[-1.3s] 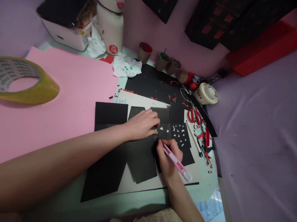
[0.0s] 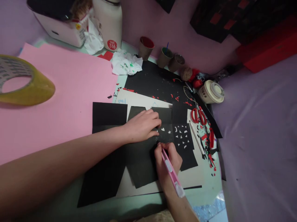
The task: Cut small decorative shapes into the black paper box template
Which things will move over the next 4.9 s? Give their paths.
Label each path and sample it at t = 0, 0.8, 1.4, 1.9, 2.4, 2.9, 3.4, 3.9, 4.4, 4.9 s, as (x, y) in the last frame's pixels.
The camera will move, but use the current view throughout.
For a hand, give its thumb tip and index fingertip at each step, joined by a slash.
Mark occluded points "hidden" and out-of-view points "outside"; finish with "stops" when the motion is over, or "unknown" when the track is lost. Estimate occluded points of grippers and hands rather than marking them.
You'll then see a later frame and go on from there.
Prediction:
pink craft knife: (171, 170) (174, 168) (172, 169) (174, 169) (179, 168) (175, 166) (174, 167) (170, 171) (173, 169) (172, 168)

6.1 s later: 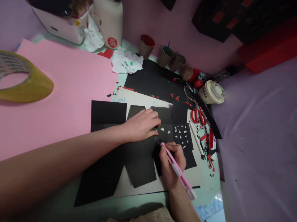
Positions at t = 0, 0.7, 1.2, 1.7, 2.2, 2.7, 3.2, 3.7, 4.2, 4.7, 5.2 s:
pink craft knife: (178, 170) (179, 158) (178, 157) (179, 157) (179, 158) (178, 157) (179, 157) (183, 157) (181, 146) stops
right hand: (163, 147)/(165, 152) (163, 145)/(164, 149) (161, 145)/(162, 149) (162, 144)/(163, 150) (163, 143)/(166, 151) (162, 144)/(163, 149) (162, 144)/(163, 149) (167, 143)/(169, 149) (163, 141)/(166, 145) stops

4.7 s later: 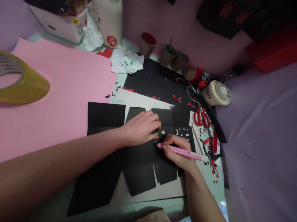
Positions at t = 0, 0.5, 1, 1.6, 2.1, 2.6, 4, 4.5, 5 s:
pink craft knife: (182, 152) (183, 151) (185, 151) (182, 152) (183, 151) (202, 159) (176, 165) (180, 165) (183, 165)
left hand: (157, 137)/(157, 131) (157, 137)/(157, 130) (157, 137)/(157, 131) (157, 137)/(157, 130) (157, 136)/(157, 131) (158, 135)/(157, 131) (157, 135)/(157, 131) (157, 133)/(158, 127) (155, 119)/(154, 107)
right hand: (163, 145)/(166, 150) (164, 144)/(167, 150) (164, 144)/(168, 149) (163, 145)/(167, 150) (164, 144)/(169, 150) (182, 142)/(178, 144) (161, 145)/(160, 149) (164, 146)/(163, 148) (167, 146)/(165, 149)

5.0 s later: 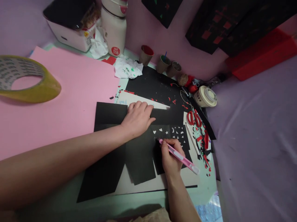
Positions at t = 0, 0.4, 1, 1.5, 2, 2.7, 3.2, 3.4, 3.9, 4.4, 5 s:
pink craft knife: (179, 156) (180, 158) (177, 165) (173, 163) (172, 163) (181, 160) (180, 147) (179, 142) stops
left hand: (154, 118)/(153, 107) (155, 119)/(158, 105) (155, 119)/(164, 102) (156, 120)/(165, 104) (155, 120)/(164, 103) (154, 120)/(162, 104) (154, 122)/(159, 116) (154, 123)/(158, 117) (155, 128)/(155, 122) stops
right hand: (164, 141)/(163, 144) (165, 143)/(164, 145) (163, 147)/(163, 147) (160, 147)/(159, 147) (159, 147)/(158, 148) (167, 145)/(167, 143) unknown

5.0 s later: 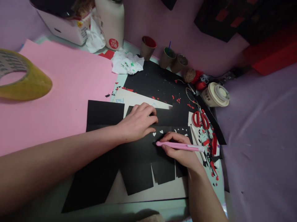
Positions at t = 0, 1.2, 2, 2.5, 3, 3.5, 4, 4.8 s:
pink craft knife: (180, 146) (181, 146) (180, 147) (180, 146) (180, 146) (180, 146) (182, 148) (185, 153)
right hand: (163, 145)/(161, 145) (163, 145)/(161, 144) (163, 145)/(160, 144) (164, 145)/(161, 144) (163, 145)/(161, 144) (163, 145)/(161, 144) (165, 146)/(164, 146) (166, 149)/(167, 150)

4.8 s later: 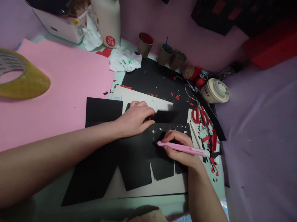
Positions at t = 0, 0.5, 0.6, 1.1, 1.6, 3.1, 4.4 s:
pink craft knife: (183, 149) (182, 147) (182, 146) (180, 147) (181, 148) (179, 145) (179, 144)
left hand: (154, 121)/(154, 117) (155, 129)/(158, 116) (155, 128)/(156, 117) (155, 127)/(158, 115) (155, 127)/(154, 119) (156, 132)/(158, 114) (154, 122)/(158, 114)

